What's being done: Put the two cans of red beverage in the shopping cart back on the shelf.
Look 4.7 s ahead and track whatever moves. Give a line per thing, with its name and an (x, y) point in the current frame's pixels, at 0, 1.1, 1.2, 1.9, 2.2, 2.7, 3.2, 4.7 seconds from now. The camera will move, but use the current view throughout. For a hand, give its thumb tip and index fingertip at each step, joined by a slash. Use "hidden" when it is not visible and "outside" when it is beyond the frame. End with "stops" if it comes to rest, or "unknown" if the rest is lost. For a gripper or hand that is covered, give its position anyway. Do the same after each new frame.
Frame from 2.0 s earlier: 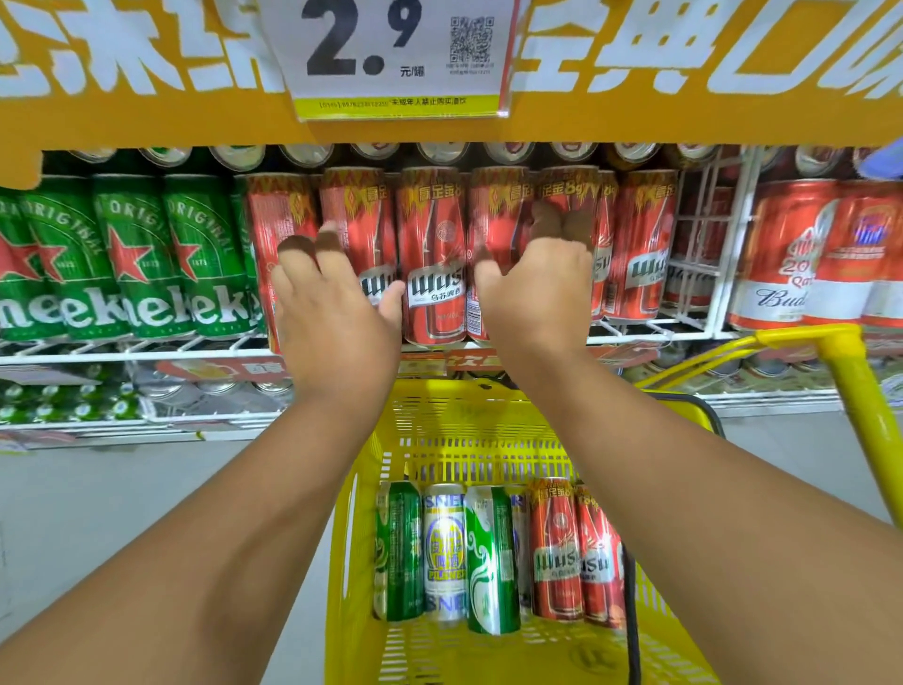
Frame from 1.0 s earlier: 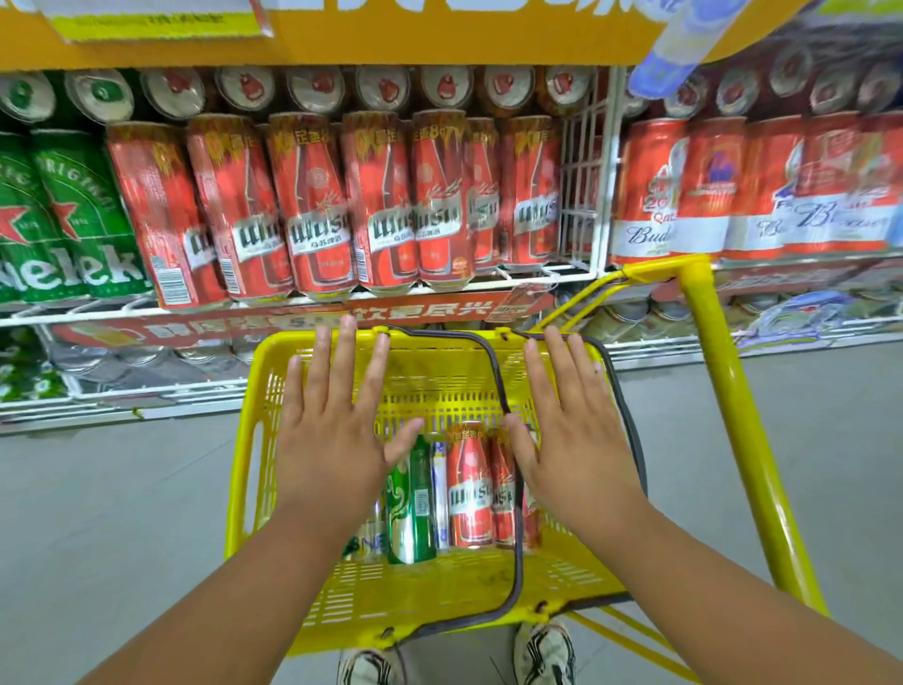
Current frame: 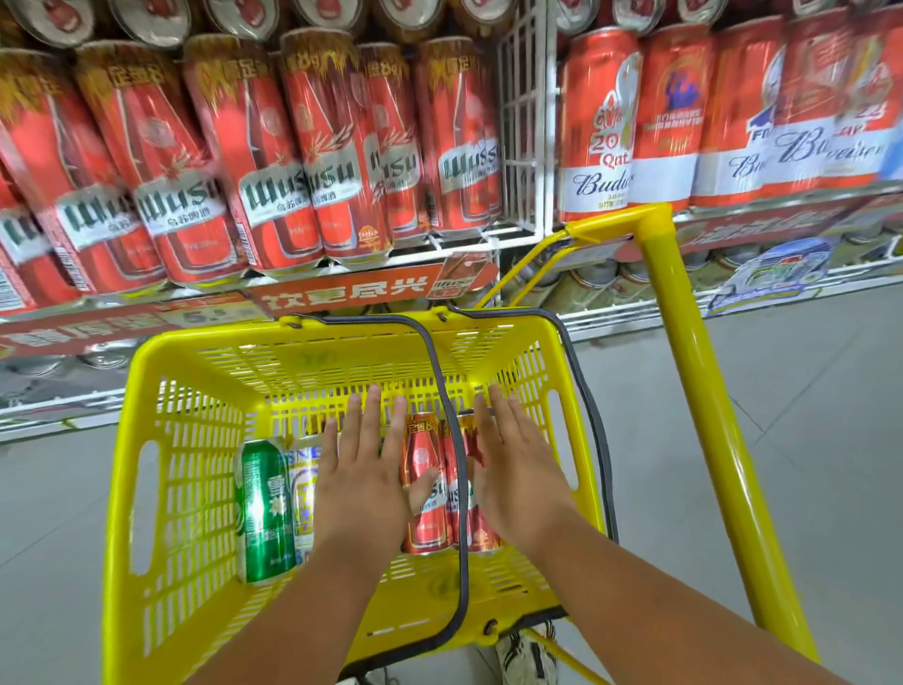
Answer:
red Wusu beer can: (425, 483) (429, 496) (426, 496) (362, 421) (364, 288) (419, 145) (431, 150) (437, 163)
red Wusu beer can: (470, 484) (479, 486) (477, 488) (517, 406) (513, 290) (512, 143) (506, 140) (509, 155)
left hand: (430, 467)/(393, 406) (452, 472)/(407, 429) (450, 468)/(399, 425) (396, 377)/(321, 316) (406, 232)/(309, 164) (461, 81)/(409, 113) (473, 87)/(359, 49) (428, 201)/(379, 119)
right hand: (473, 449)/(484, 387) (456, 469)/(479, 460) (455, 471)/(478, 459) (490, 392)/(511, 374) (484, 270)/(507, 255) (481, 117)/(522, 102) (470, 106)/(524, 80) (485, 170)/(540, 125)

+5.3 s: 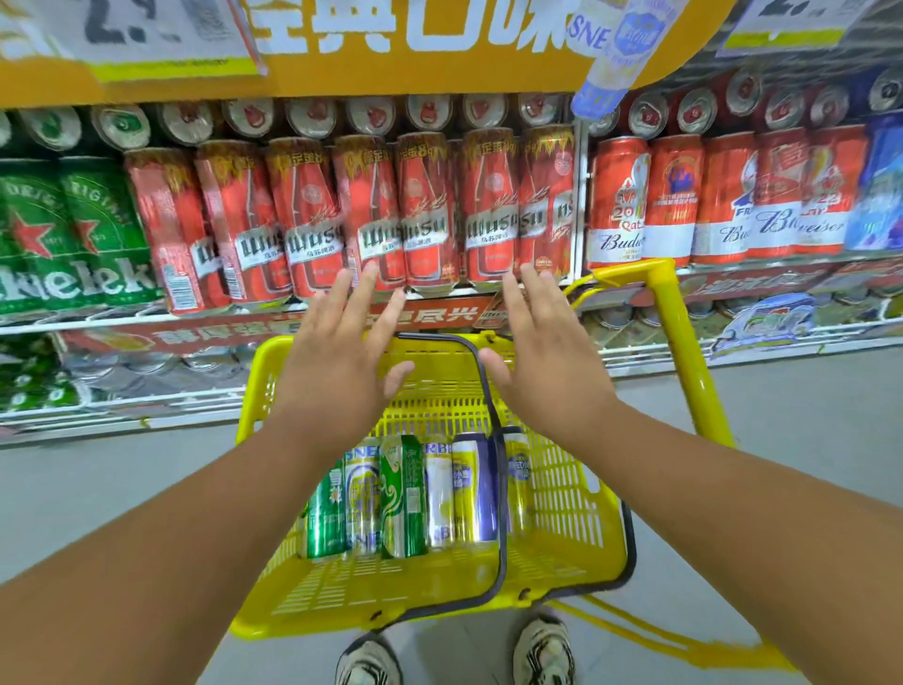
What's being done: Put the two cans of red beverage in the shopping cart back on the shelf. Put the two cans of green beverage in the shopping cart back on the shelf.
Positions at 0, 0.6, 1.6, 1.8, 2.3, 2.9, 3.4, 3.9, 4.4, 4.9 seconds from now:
green Snow beer can: (326, 508) (326, 508) (326, 508) (326, 508) (330, 501) (352, 506) (333, 482) (222, 409) hidden hidden
green and white Snow beer can: (402, 494) (402, 494) (402, 494) (402, 494) (402, 500) (412, 502) (402, 481) (421, 401) hidden hidden
left hand: (404, 366)/(387, 297) (356, 466)/(331, 401) (356, 458)/(323, 416) (350, 456)/(320, 419) (351, 476)/(340, 453) (378, 488)/(350, 463) (358, 456)/(332, 432) (295, 367)/(274, 354) unknown
right hand: (481, 353)/(514, 282) (391, 459)/(422, 390) (378, 489)/(416, 436) (376, 481)/(415, 428) (375, 494)/(424, 470) (389, 494)/(431, 465) (379, 481)/(411, 447) (388, 414)/(426, 360) unknown

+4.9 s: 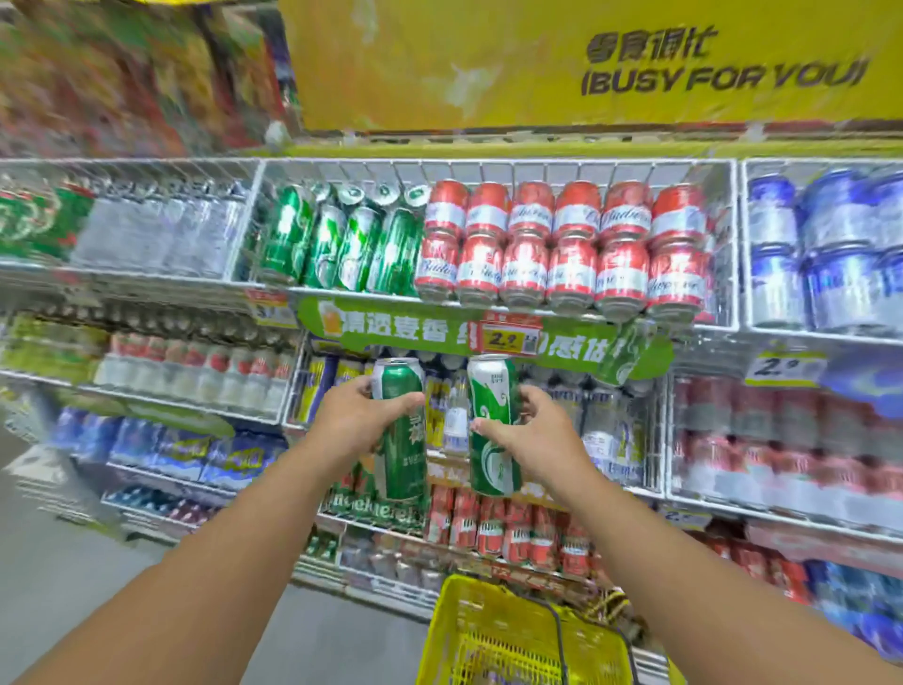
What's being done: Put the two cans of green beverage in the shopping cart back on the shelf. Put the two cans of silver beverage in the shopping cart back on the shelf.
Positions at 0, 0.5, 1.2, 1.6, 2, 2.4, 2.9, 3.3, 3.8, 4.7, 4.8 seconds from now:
green Snow beer can: (401, 428) (273, 349) (257, 227) (300, 226) (315, 230) (329, 236) (330, 237) (323, 234) stops
green and white Snow beer can: (494, 424) (403, 329) (348, 232) (363, 230) stops
left hand: (421, 395)/(406, 395) (297, 303)/(266, 308) (282, 189)/(250, 199) (329, 193)/(295, 210) (343, 201)/(307, 207) (345, 210)/(314, 207) (335, 211)/(312, 202) (315, 232)/(305, 193) (292, 285)/(291, 243) (446, 456)/(438, 396) (476, 482)/(465, 423)
right hand: (472, 413)/(508, 384) (369, 310)/(429, 281) (314, 217)/(386, 206) (335, 215)/(397, 211) (338, 220)/(386, 228) (333, 225)/(378, 241) (334, 227)/(392, 217) (346, 242)/(385, 207) (351, 301)/(381, 258) (519, 482)/(549, 422) (551, 516)/(578, 456)

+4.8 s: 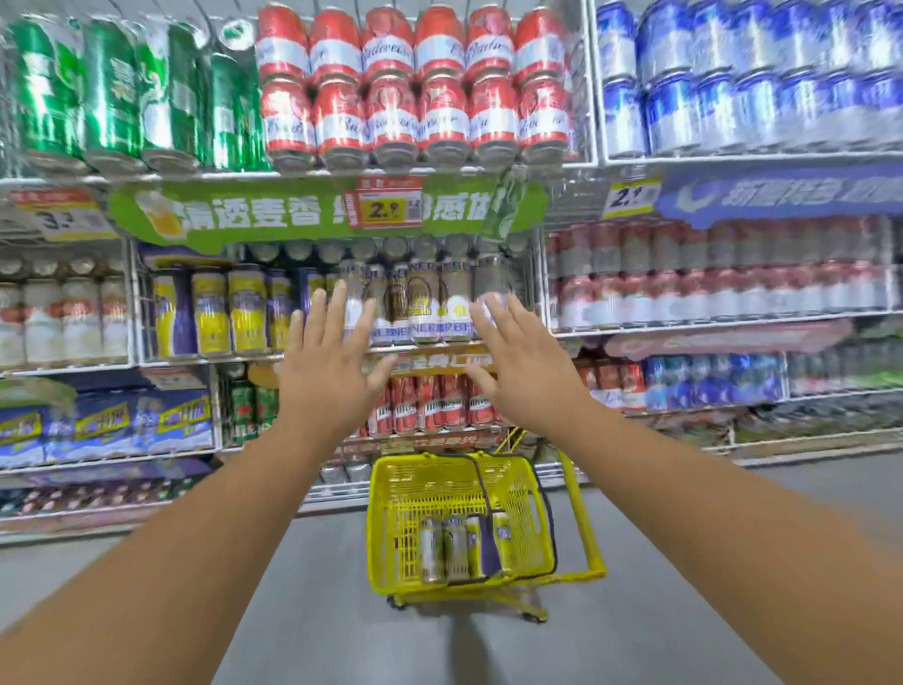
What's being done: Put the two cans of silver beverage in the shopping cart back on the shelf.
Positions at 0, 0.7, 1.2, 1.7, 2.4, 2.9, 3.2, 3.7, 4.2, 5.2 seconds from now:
silver Pilsner beer can: (432, 549) (432, 549) (432, 549) (432, 549) (432, 549) (425, 548) (418, 537) (412, 495) (404, 383) (393, 300)
silver Pilsner beer can: (456, 548) (456, 548) (456, 548) (456, 548) (452, 550) (454, 556) (450, 535) (460, 485) (491, 392) (530, 291)
left hand: (392, 353)/(368, 300) (437, 463)/(416, 432) (432, 520)/(417, 497) (437, 546)/(420, 527) (441, 555)/(427, 552) (439, 552)/(425, 543) (434, 542)/(419, 531) (426, 502)/(415, 492) (424, 380)/(403, 379) (414, 298)/(377, 304)
right hand: (468, 363)/(482, 307) (465, 462)/(474, 430) (445, 516)/(457, 505) (441, 529)/(453, 503) (441, 539)/(449, 517) (440, 554)/(449, 540) (440, 534)/(446, 517) (447, 481)/(458, 466) (471, 383)/(484, 373) (513, 269)/(540, 267)

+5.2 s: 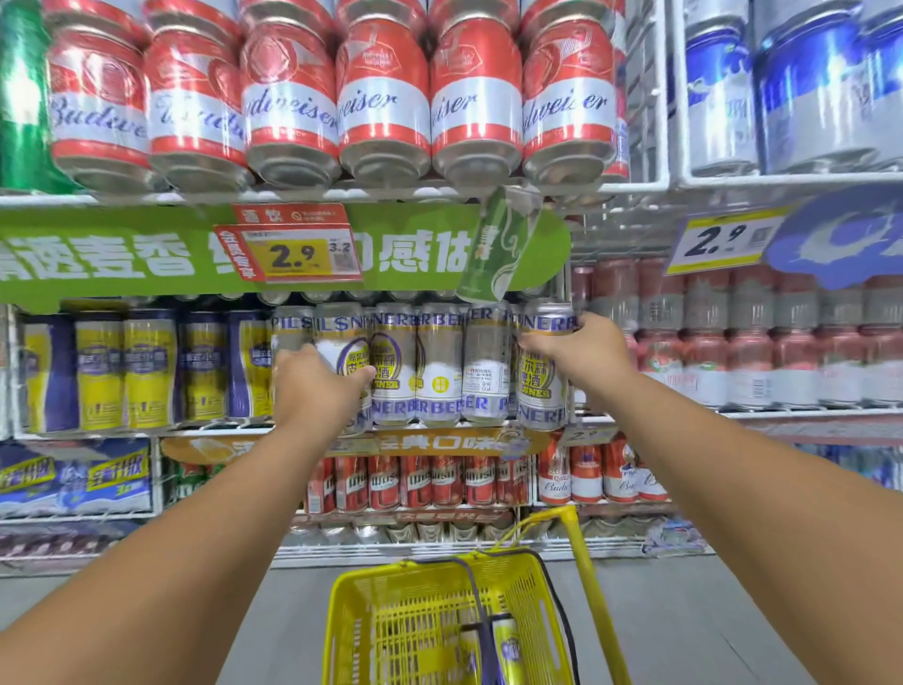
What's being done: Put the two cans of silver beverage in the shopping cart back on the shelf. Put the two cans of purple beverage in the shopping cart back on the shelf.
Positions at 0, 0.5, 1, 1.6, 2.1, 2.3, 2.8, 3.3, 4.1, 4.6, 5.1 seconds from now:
left hand: (373, 366)/(322, 371) (375, 365)/(327, 363) (373, 362)/(317, 361) (364, 408)/(330, 354) (398, 539)/(382, 475) (420, 575)/(406, 510) (452, 635)/(438, 578) (466, 658)/(451, 612) (486, 652)/(460, 617) (493, 674)/(465, 667) (480, 672)/(454, 673)
right hand: (519, 333)/(561, 324) (510, 326)/(560, 321) (513, 332)/(560, 326) (525, 389)/(565, 342) (527, 536)/(549, 472) (524, 579)/(543, 518) (521, 630)/(536, 579) (496, 639)/(503, 598) (493, 637)/(495, 599) (503, 641)/(501, 622) unknown

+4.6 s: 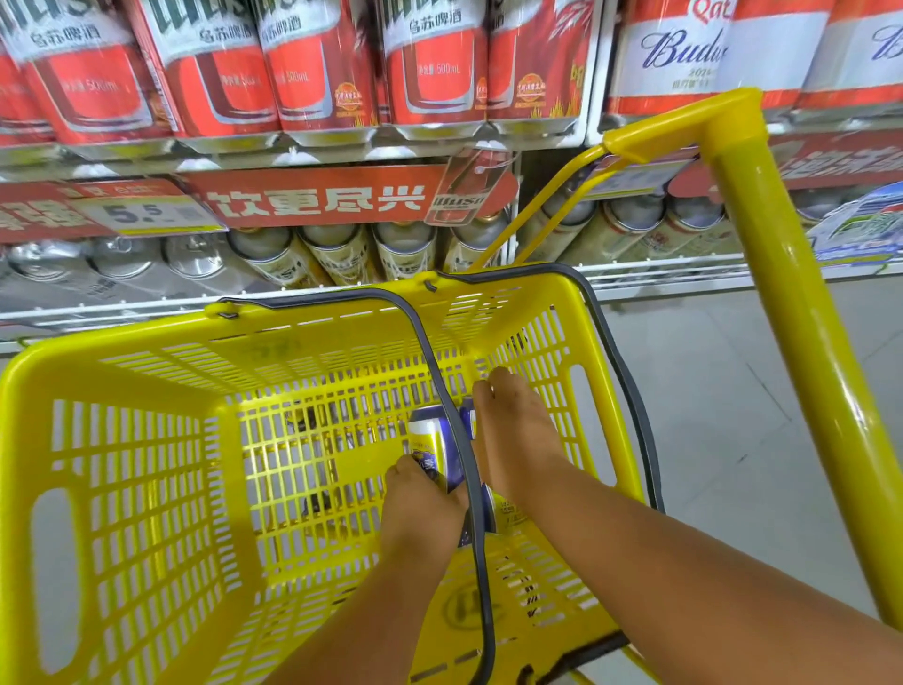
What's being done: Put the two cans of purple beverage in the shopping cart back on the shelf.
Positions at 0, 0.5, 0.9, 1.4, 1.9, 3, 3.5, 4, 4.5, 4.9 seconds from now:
purple and yellow beer can: (444, 470) (418, 479) (376, 495) (217, 529) hidden hidden hidden hidden hidden hidden
purple and yellow beer can: (484, 459) (496, 467) (507, 476) (592, 468) hidden hidden hidden hidden hidden hidden
left hand: (471, 477)/(422, 469) (448, 480)/(403, 482) (420, 498)/(373, 483) (328, 510)/(245, 481) unknown

